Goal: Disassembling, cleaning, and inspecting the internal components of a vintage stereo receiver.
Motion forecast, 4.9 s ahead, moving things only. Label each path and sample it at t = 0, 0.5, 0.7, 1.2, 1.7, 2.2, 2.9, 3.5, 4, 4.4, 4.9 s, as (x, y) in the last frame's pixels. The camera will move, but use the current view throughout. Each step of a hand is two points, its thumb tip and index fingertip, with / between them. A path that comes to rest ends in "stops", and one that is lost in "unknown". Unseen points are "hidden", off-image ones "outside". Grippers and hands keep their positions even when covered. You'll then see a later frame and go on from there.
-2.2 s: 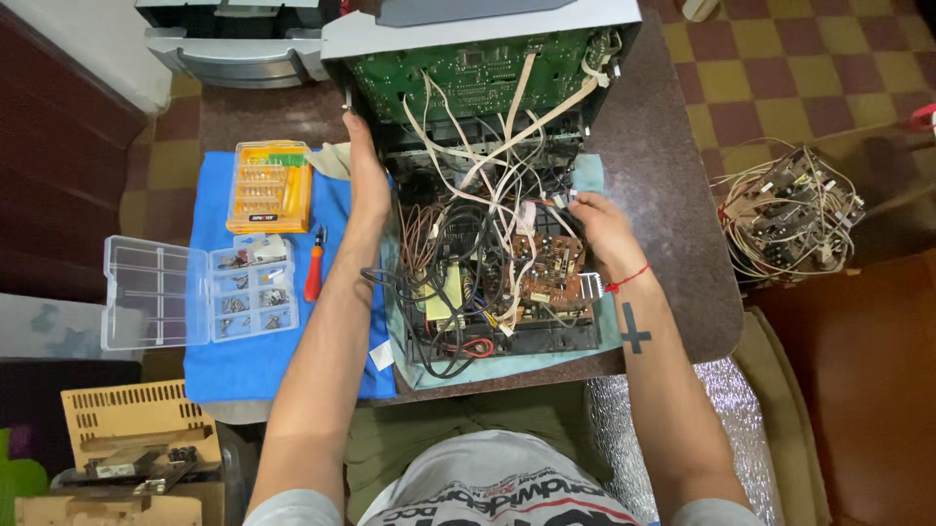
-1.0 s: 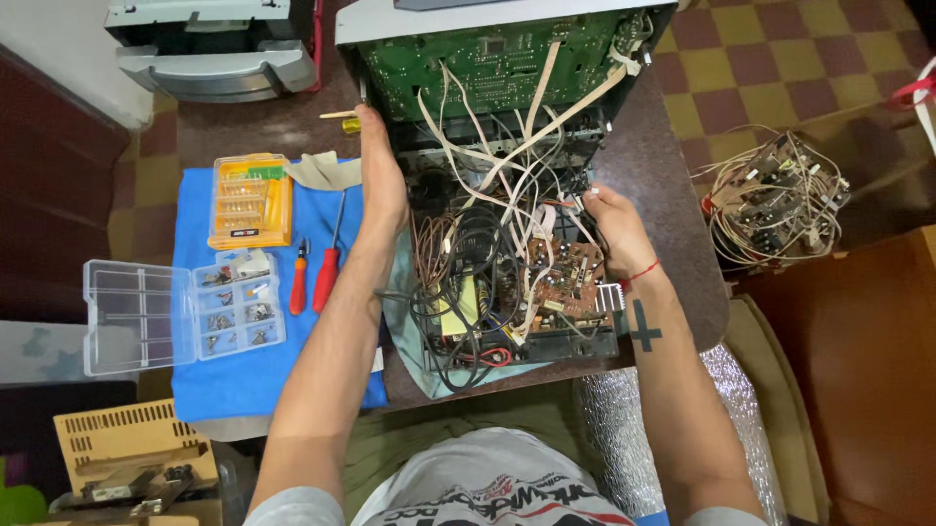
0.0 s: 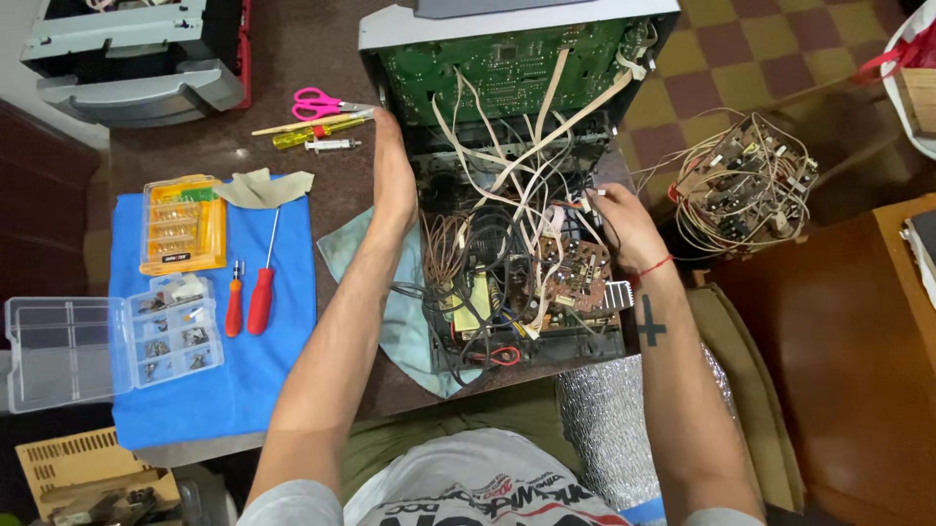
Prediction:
open stereo receiver chassis: (515, 197) (516, 200) (516, 200) (510, 204) (510, 204) (510, 204) (510, 204) (508, 221) (510, 235) (515, 232) (523, 219)
stained light blue cloth: (402, 314) (402, 314) (402, 314) (379, 257) (372, 281) (377, 275) (368, 296) (374, 294) (373, 309) (369, 323) (385, 324)
left hand: (378, 111)/(382, 106) (385, 115)/(383, 105) (386, 116)/(386, 101) (403, 308)/(393, 273) (370, 318)/(354, 262) (377, 306)/(345, 261) (408, 389)/(401, 383) (427, 397)/(417, 386) (421, 400)/(418, 394) (413, 388)/(406, 397) (389, 387)/(384, 393)
right hand: (589, 193)/(589, 191) (595, 189)/(594, 186) (596, 186)/(598, 184) (633, 233)/(614, 231) (390, 385)/(386, 367) (402, 377)/(405, 368) (513, 392)/(513, 392) (525, 369)/(525, 354) (517, 375)/(519, 357) (522, 369)/(525, 356) (548, 362)/(552, 346)

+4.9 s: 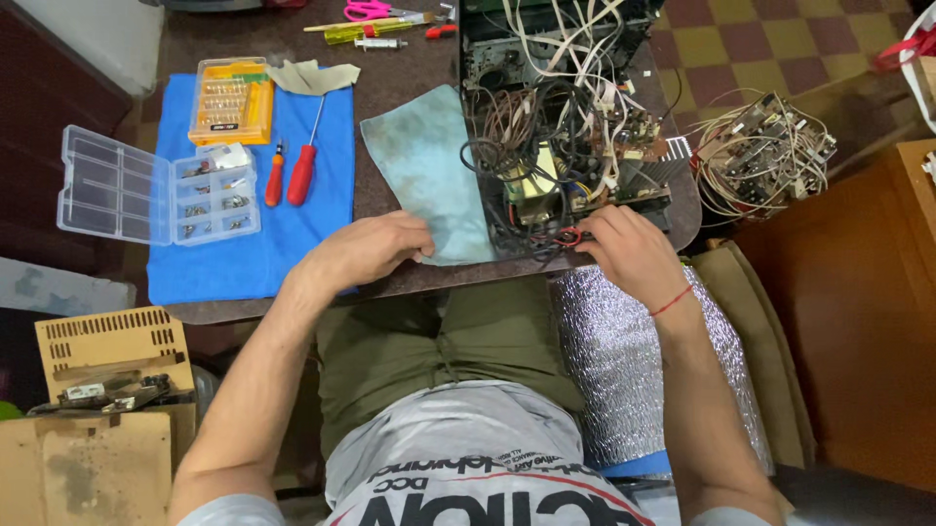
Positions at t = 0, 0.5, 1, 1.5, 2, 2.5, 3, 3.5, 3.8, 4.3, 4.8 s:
open stereo receiver chassis: (563, 102) (570, 97) (546, 79) (546, 79) (546, 79) (546, 79) (547, 100) (548, 97) (548, 94) (545, 97) (570, 95)
stained light blue cloth: (429, 175) (434, 169) (434, 167) (427, 162) (402, 161) (407, 139) stops
left hand: (422, 255)/(418, 257) (397, 250)/(401, 246) (385, 125)/(384, 105) (384, 122)/(376, 119) (355, 101)/(354, 104) (412, 93)/(406, 68) (449, 95)/(448, 57) (451, 93)/(445, 62) (453, 89)/(439, 63) (457, 83)/(448, 57) (478, 88)/(463, 60)
right hand: (577, 245)/(582, 230) (600, 235)/(605, 219) (431, 277)/(432, 237) (410, 240)/(419, 238) (381, 242)/(382, 240) (481, 245)/(471, 241) (679, 174)/(672, 160) (623, 212)/(647, 199) (619, 205)/(647, 205) (626, 210)/(640, 201) (657, 192)/(662, 182)

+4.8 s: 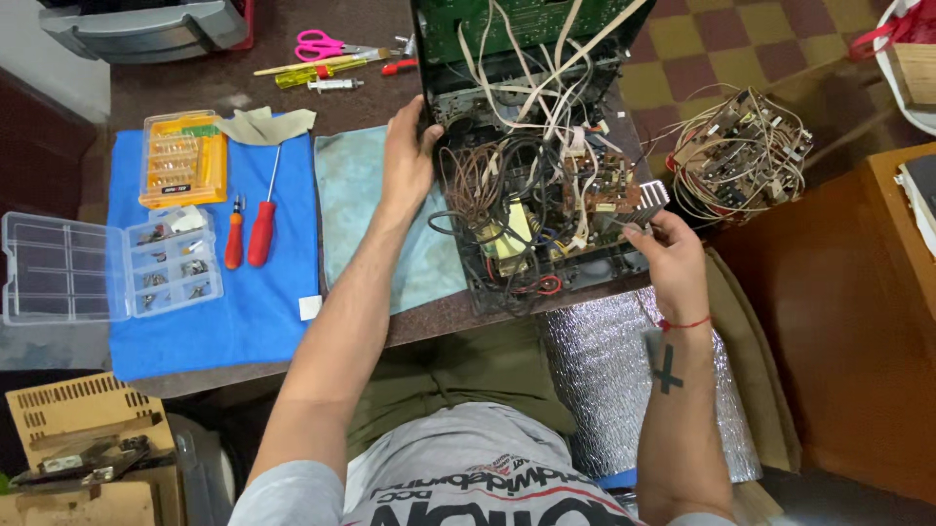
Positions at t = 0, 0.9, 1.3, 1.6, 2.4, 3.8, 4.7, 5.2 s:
open stereo receiver chassis: (531, 139) (535, 137) (536, 132) (533, 132) (557, 125) (569, 128) (569, 128) (556, 130)
stained light blue cloth: (402, 234) (406, 226) (373, 205) (373, 205) (373, 205) (394, 198) (403, 189) (403, 189)
left hand: (439, 126)/(422, 97) (405, 119)/(412, 126) (447, 135)/(431, 130) (449, 136)/(432, 128) (472, 121)/(448, 98) (379, 218)/(366, 174) (445, 126)/(431, 93) (468, 122)/(455, 103)
right hand: (628, 229)/(632, 218) (624, 225)/(637, 212) (619, 227)/(633, 214) (621, 226)/(638, 209) (642, 225)/(659, 210) (347, 335)/(335, 317) (469, 332)/(451, 319) (630, 235)/(693, 205)

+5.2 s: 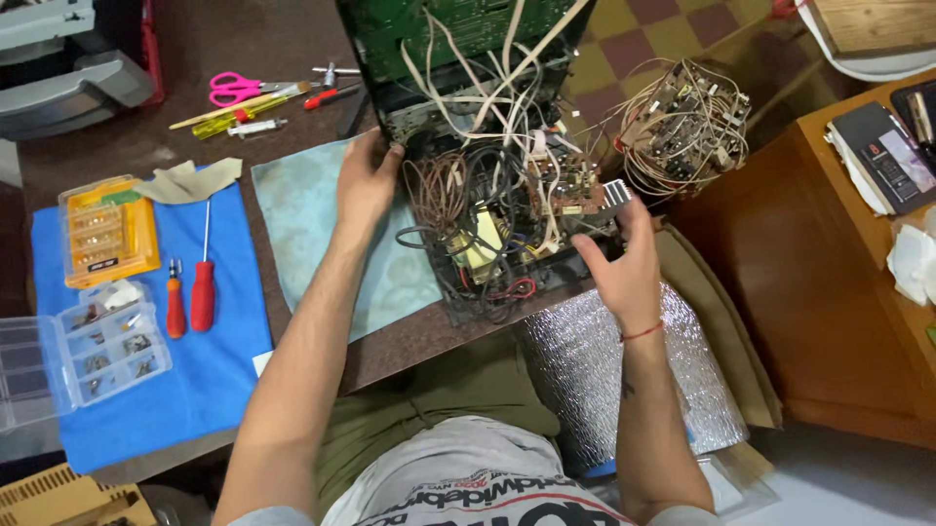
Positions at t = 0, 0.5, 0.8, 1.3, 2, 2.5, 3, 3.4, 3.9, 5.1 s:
stained light blue cloth: (329, 234) (329, 234) (329, 234) (346, 243) (353, 230) stops
left hand: (397, 149)/(382, 130) (405, 149)/(390, 132) (403, 144)/(385, 126) (339, 246)/(324, 210) (279, 315)/(250, 275) (315, 309)/(260, 268) (299, 313)/(262, 271) (197, 389)/(203, 354) (91, 358)/(98, 331) outside
right hand: (573, 242)/(629, 202) (579, 233)/(610, 204) (587, 234)/(608, 203) (462, 307)/(440, 297) (289, 358)/(271, 342) (311, 345)/(293, 304) (312, 348)/(301, 311) (274, 351)/(254, 336) (96, 309)/(67, 283) (1, 0)/(109, 35)

